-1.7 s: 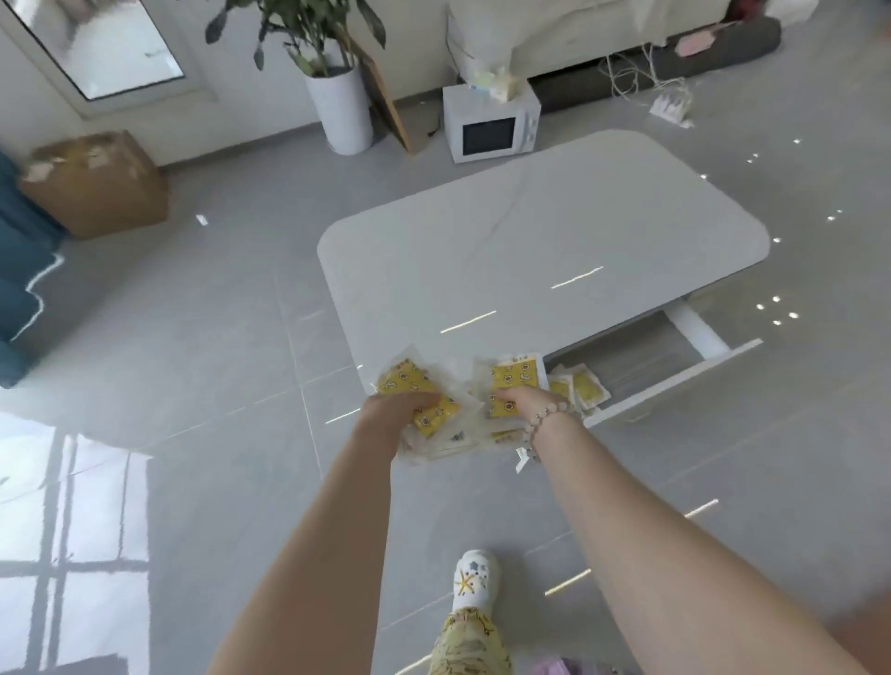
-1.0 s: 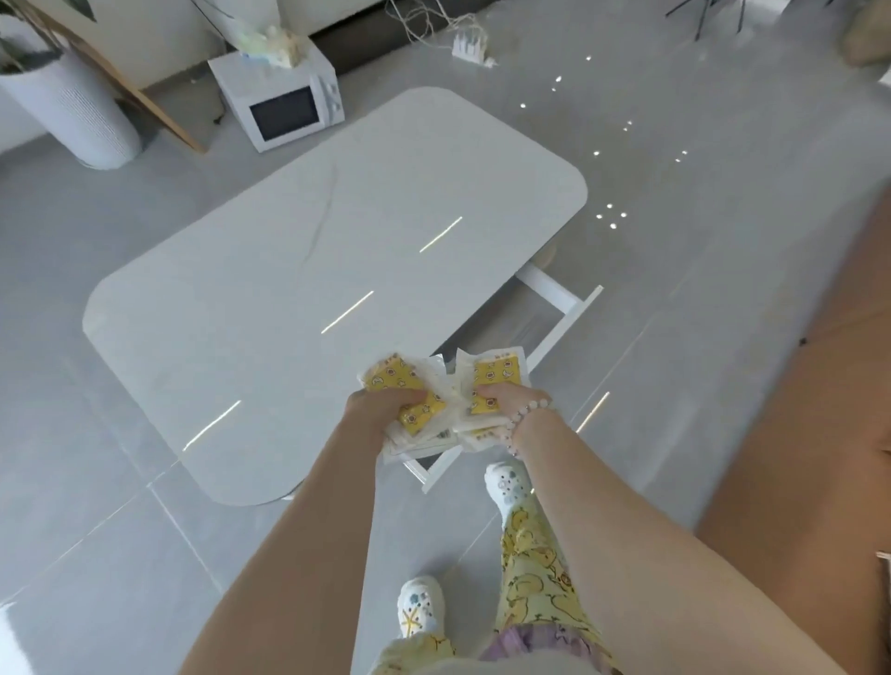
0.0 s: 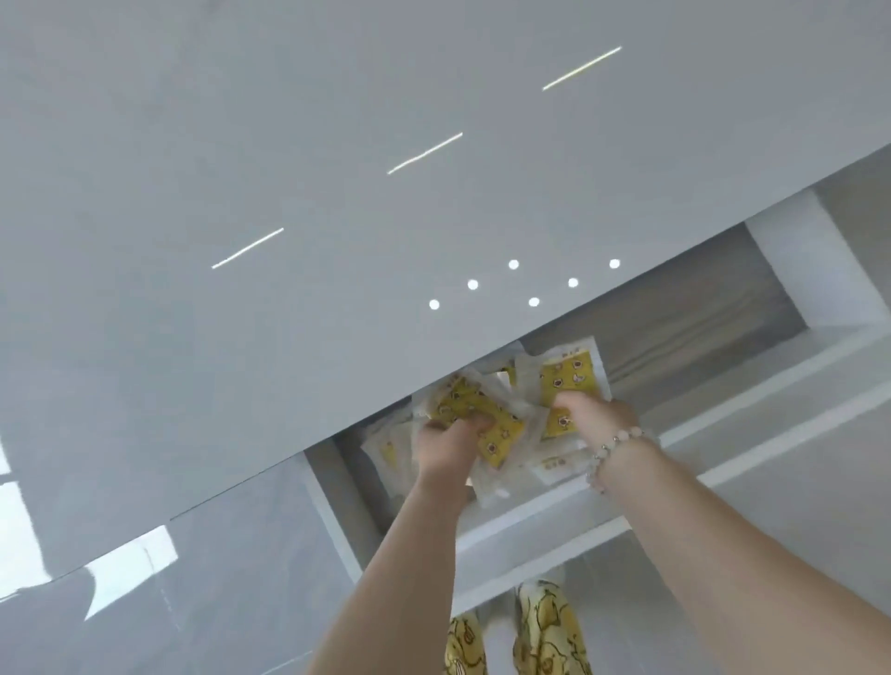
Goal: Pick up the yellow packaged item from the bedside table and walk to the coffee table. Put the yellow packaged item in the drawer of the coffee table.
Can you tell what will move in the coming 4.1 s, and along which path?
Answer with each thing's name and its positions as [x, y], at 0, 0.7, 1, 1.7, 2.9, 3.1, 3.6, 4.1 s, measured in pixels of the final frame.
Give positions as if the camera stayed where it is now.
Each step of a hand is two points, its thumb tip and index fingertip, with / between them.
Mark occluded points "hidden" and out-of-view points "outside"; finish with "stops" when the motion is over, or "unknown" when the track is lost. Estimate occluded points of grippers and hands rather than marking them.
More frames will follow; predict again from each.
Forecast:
bunch of yellow packets: [477, 419] [467, 414] [458, 442] [458, 442] hidden hidden hidden hidden
bunch of yellow packets: [567, 392] [541, 389] [540, 409] [540, 409] hidden hidden hidden hidden
left hand: [491, 419]/[480, 414] [470, 439]/[418, 419] [403, 493]/[413, 451] unknown
right hand: [554, 398]/[574, 416] [550, 416]/[581, 391] [575, 436]/[583, 426] unknown

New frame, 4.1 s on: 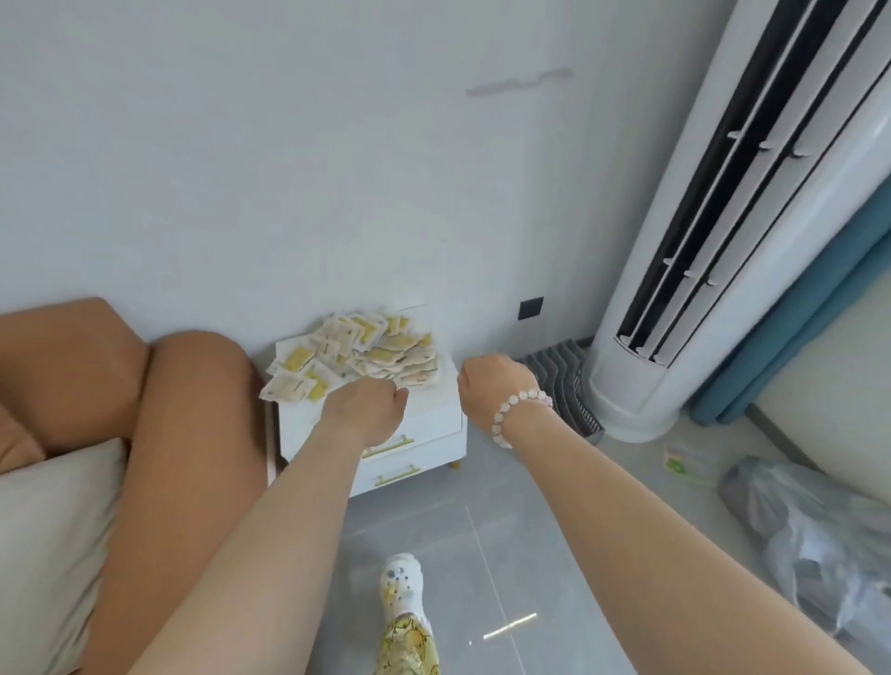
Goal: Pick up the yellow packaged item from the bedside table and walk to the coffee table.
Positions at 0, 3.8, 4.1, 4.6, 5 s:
stack of white-backed yellow packets: hidden [304, 363] [340, 326] [433, 294] [529, 361]
fanned stack of yellow packets: hidden [444, 321] [450, 314] [504, 323] [598, 432]
left hand: [401, 380]/[382, 411] [316, 349]/[289, 366] [352, 307]/[337, 326] [449, 279]/[442, 290] [553, 359]/[543, 363]
right hand: [471, 370]/[472, 376] [439, 317]/[456, 323] [446, 310]/[462, 326] [500, 325]/[517, 338] [591, 435]/[605, 452]

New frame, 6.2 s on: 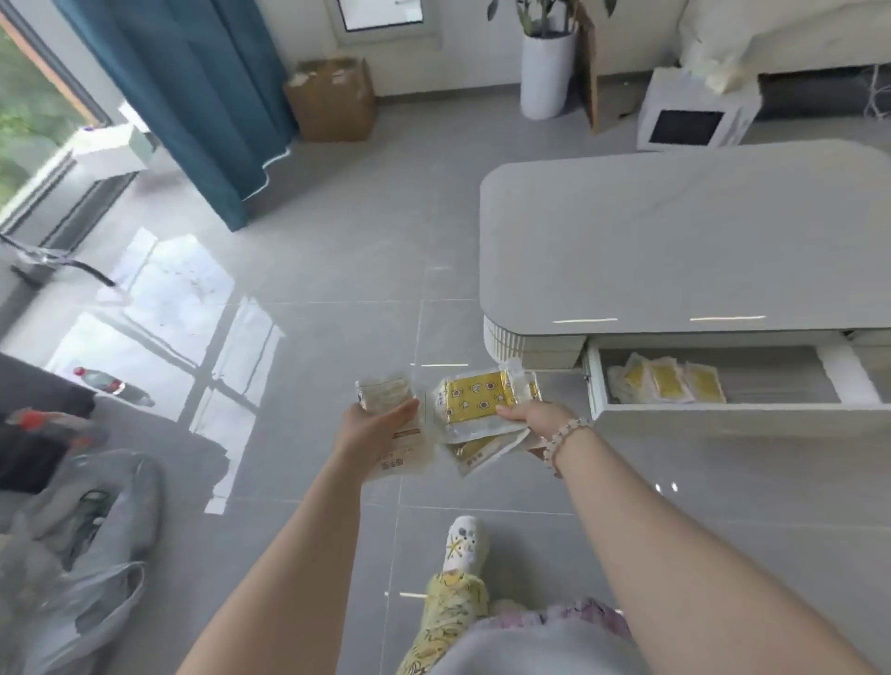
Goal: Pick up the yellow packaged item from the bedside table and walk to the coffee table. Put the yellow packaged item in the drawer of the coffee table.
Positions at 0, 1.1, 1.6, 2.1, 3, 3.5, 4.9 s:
stack of white-backed yellow packets: [394, 427] [641, 309] [764, 304] [813, 327] [697, 379] [699, 376] hidden
fanned stack of yellow packets: [483, 413] [718, 354] [835, 348] [878, 357] [726, 382] [728, 384] hidden
left hand: [423, 401]/[410, 411] [672, 305]/[641, 309] [799, 303]/[756, 307] [836, 324]/[788, 330] [692, 379]/[671, 370] [698, 377]/[675, 362] [505, 297]/[489, 329]
right hand: [499, 404]/[507, 410] [734, 358]/[735, 378] [880, 351]/[861, 377] outside [729, 384]/[737, 393] [744, 391]/[757, 387] [548, 257]/[524, 262]

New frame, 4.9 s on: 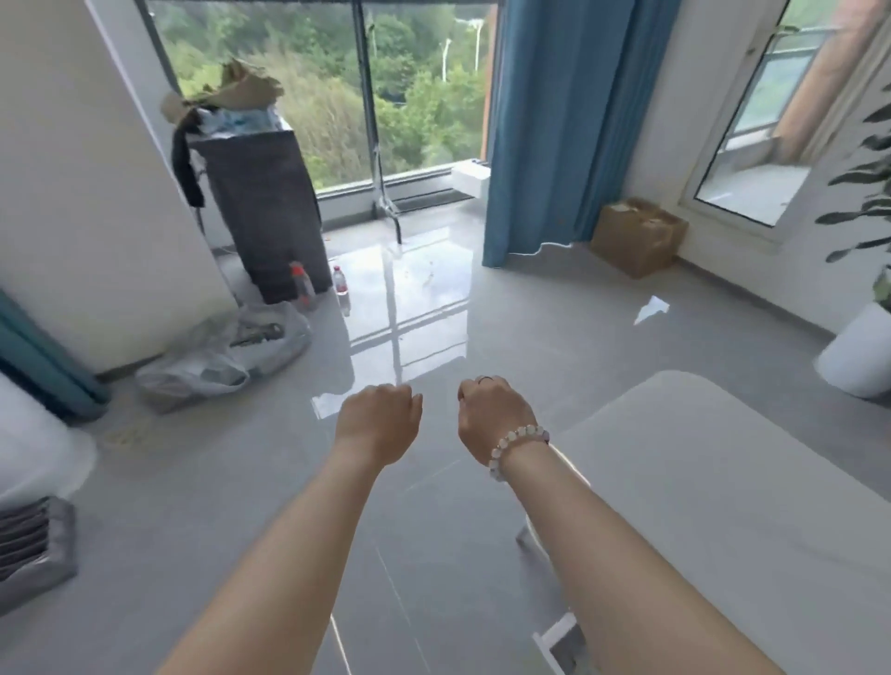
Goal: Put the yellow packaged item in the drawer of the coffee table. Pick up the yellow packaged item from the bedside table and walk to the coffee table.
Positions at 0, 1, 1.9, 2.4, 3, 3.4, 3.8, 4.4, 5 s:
left hand: [417, 385]/[401, 399] outside outside outside outside outside outside outside outside
right hand: [467, 391]/[463, 385] outside outside outside outside outside outside outside outside

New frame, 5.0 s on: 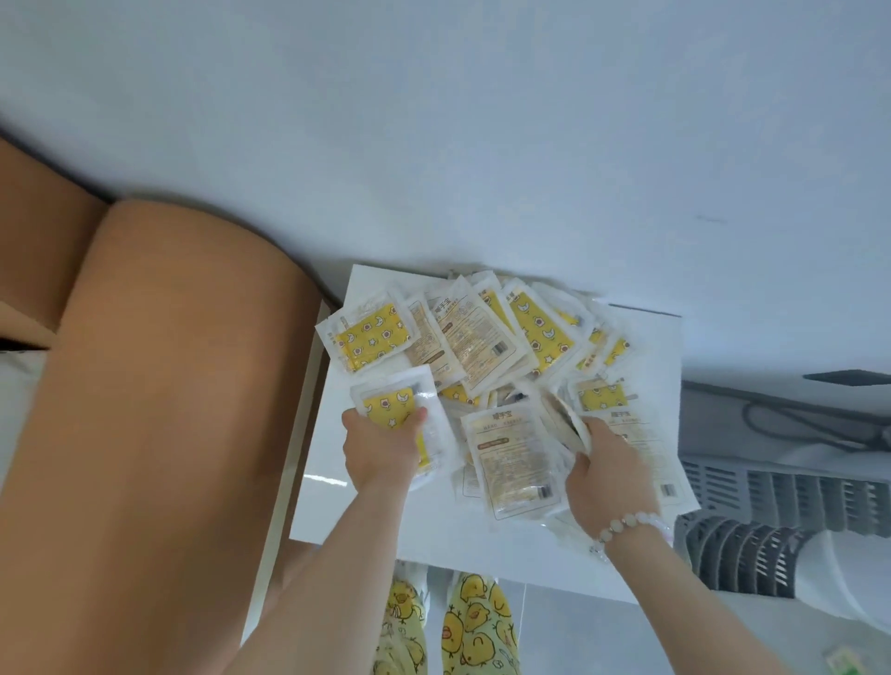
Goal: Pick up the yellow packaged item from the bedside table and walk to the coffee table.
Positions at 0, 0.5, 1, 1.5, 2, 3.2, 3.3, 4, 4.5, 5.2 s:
small stack of yellow packets: [402, 420] [639, 420] outside hidden hidden hidden hidden hidden hidden outside
small stack of yellow packets: [565, 419] [879, 548] outside hidden hidden hidden hidden hidden outside outside
left hand: [422, 402]/[372, 416] [680, 394]/[577, 330] outside unknown
right hand: [582, 454]/[568, 424] [887, 550]/[841, 542] unknown

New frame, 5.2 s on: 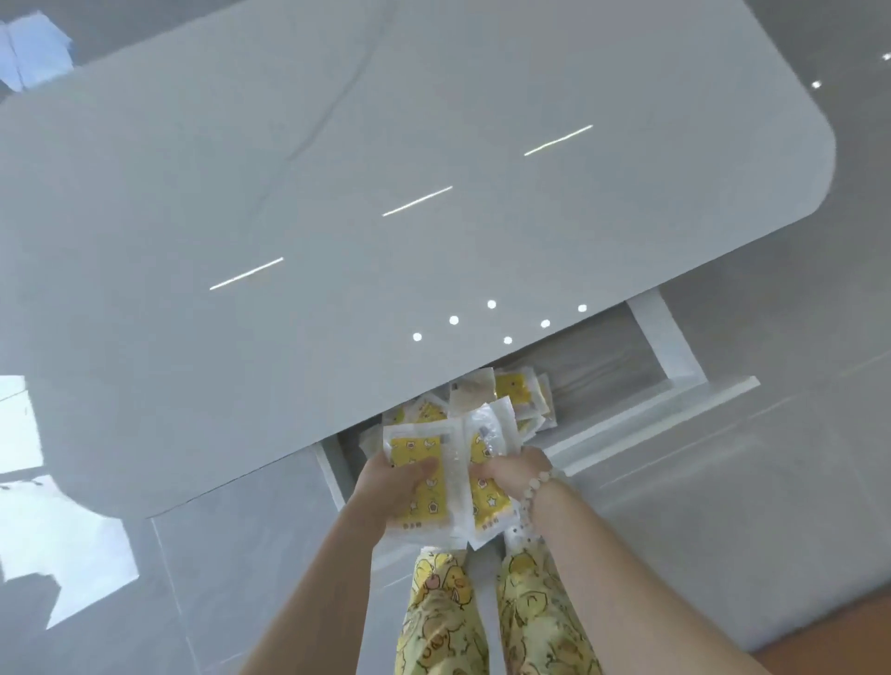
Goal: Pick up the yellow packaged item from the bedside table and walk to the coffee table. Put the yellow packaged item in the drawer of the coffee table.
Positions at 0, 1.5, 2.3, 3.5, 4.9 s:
small stack of yellow packets: [422, 482] [472, 421] [472, 421] hidden hidden
small stack of yellow packets: [491, 470] [511, 405] [511, 405] hidden hidden
left hand: [435, 461]/[431, 458] [467, 431]/[452, 425] unknown
right hand: [468, 467]/[505, 459] [515, 407]/[521, 389] unknown

